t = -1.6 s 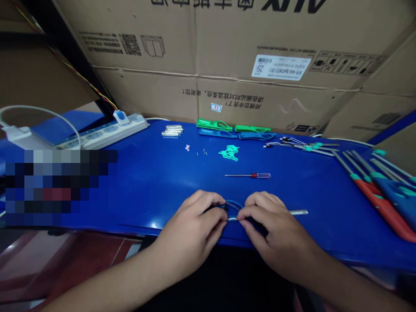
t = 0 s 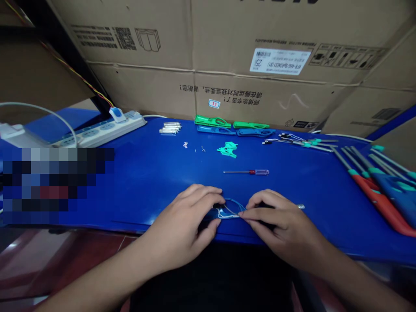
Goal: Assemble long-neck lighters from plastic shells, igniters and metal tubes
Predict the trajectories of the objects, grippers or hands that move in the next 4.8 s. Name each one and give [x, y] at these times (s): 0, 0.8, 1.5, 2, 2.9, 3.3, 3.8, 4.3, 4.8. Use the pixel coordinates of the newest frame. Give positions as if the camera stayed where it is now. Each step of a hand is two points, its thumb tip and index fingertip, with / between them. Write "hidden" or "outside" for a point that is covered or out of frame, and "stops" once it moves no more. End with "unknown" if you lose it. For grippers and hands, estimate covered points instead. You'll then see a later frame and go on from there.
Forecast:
blue plastic lighter shell: [226, 207] [228, 207] [226, 210] [225, 209] [225, 209] [221, 210] [220, 211] [218, 209] [214, 208]
metal tube with green collar and igniter wires: [300, 207] [293, 204] [294, 202] [296, 203] [269, 199] stops
green plastic trigger: hidden hidden hidden hidden [237, 151] [227, 207] [228, 211] [223, 210] [221, 208]
left hand: [216, 220]/[228, 205] [225, 219]/[226, 220] [224, 241]/[231, 232] [218, 236]/[226, 224] [216, 226]/[225, 220] [216, 234]/[226, 227] [215, 234]/[225, 223] [209, 226]/[223, 222] [209, 230]/[226, 220]
right hand: [251, 216]/[238, 219] [249, 215]/[244, 217] [249, 217]/[242, 223] [247, 219]/[238, 220] [242, 155]/[235, 151] [246, 212]/[231, 215] [243, 218]/[231, 221] [238, 216]/[224, 221] [233, 211]/[227, 215]

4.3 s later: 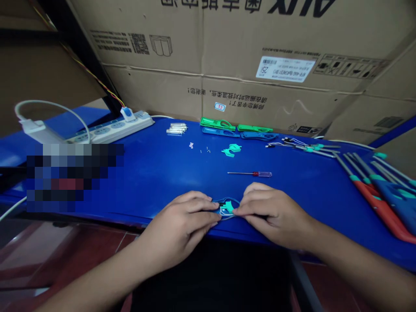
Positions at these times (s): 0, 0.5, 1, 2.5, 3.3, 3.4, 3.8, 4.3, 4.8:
blue plastic lighter shell: [222, 206] [218, 206] [216, 207] [214, 198] stops
green plastic trigger: [228, 207] [225, 206] [225, 207] [224, 198] stops
tiny white plastic valve piece: hidden hidden hidden hidden hidden hidden hidden [191, 143] [199, 138]
left hand: [213, 222]/[227, 219] [214, 226]/[229, 217] [217, 215]/[227, 196] [208, 190]/[212, 189] [177, 134]/[177, 131] [178, 136]/[178, 133] [187, 144]/[189, 142] [190, 144]/[189, 145] [200, 140]/[196, 141]
right hand: [241, 213]/[228, 218] [237, 209]/[231, 212] [235, 210]/[234, 214] [254, 189]/[248, 189] [249, 159]/[246, 162] [245, 162]/[241, 165] [242, 167]/[238, 170] [240, 171]/[236, 173] [240, 163]/[235, 162]

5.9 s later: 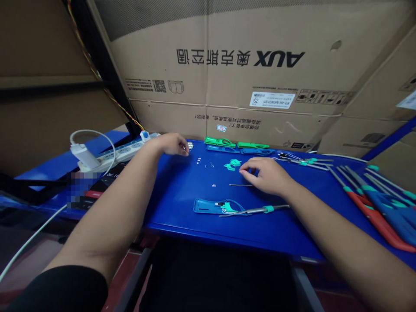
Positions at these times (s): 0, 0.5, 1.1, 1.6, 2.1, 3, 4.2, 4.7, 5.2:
tiny white plastic valve piece: [214, 185] [217, 184] [238, 167] [243, 166] [242, 166] [243, 164] [217, 203] [217, 206] [217, 208]
small translucent gas tank: hidden hidden hidden [186, 150] [203, 147] [238, 163] [211, 203] [213, 207] [211, 208]
left hand: [190, 156]/[190, 155] [215, 186]/[217, 188] [238, 166]/[234, 168] [184, 157]/[185, 153] [204, 146]/[203, 144] [232, 162]/[244, 163] [209, 205]/[220, 199] [211, 208]/[221, 204] [212, 204]/[215, 201]
right hand: [242, 173]/[239, 174] [239, 178]/[234, 179] [241, 171]/[238, 170] [245, 167]/[245, 169] [246, 167]/[245, 170] [250, 165]/[246, 168] [225, 200]/[219, 200] [224, 206]/[220, 207] [225, 211]/[225, 212]

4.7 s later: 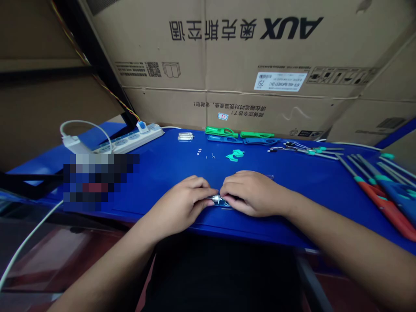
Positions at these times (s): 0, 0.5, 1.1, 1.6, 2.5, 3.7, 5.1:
blue plastic lighter shell: [218, 204] [216, 201] [217, 198] [215, 196] [221, 194] stops
left hand: [213, 201]/[223, 196] [213, 197]/[216, 193] [213, 194]/[216, 196] [209, 192]/[212, 193] [218, 198]/[217, 195] stops
right hand: [226, 199]/[222, 199] [227, 204]/[227, 204] [231, 196]/[225, 194] [230, 202]/[224, 199] [234, 196]/[232, 197] stops

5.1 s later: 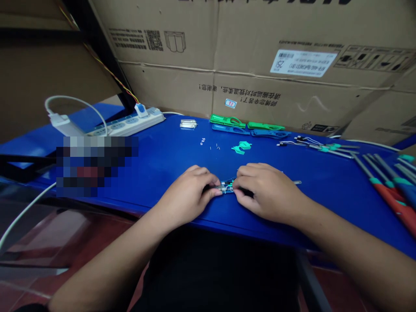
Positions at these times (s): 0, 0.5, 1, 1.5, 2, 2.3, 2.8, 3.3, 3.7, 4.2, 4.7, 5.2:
metal tube with green collar and igniter wires: [296, 183] [295, 182] [289, 182] [291, 181] [292, 180] [289, 181] [290, 184] [290, 185] hidden hidden hidden [264, 192]
left hand: [222, 192]/[219, 189] [222, 192]/[221, 189] [222, 192]/[221, 189] [221, 190]/[220, 189] [219, 189]/[219, 190] [218, 188]/[218, 189] [216, 186]/[218, 189] [216, 186]/[217, 189] [217, 188]/[218, 191] [220, 190]/[219, 190] [222, 190]/[220, 190] [216, 182]/[218, 185]
right hand: [237, 189]/[236, 193] [235, 189]/[231, 191] [231, 187]/[231, 191] [236, 189]/[233, 190] [233, 190]/[231, 191] [231, 188]/[230, 191] [230, 189]/[229, 191] [230, 190]/[228, 192] [234, 184]/[231, 185] [228, 190]/[231, 190] [236, 195]/[229, 188] [256, 184]/[247, 180]

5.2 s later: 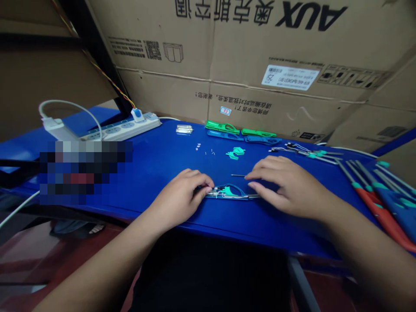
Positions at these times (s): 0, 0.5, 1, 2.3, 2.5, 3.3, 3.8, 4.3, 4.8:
metal tube with green collar and igniter wires: [256, 196] hidden hidden [250, 196] [250, 196] [265, 192] [248, 196] [256, 201] [257, 201]
left hand: [211, 187]/[213, 189] [206, 189]/[225, 194] [207, 190]/[227, 196] [219, 197]/[226, 198] [220, 197]/[226, 198] [220, 196]/[227, 197] [220, 196]/[226, 197] [213, 195]/[220, 192] [208, 193]/[215, 191]
right hand: [249, 189]/[241, 184] [252, 204]/[239, 199] [251, 202]/[240, 201] [249, 197]/[248, 196] [249, 197]/[249, 197] [252, 194]/[246, 197] [251, 196]/[248, 199] [251, 199]/[237, 200] [251, 200]/[236, 202]

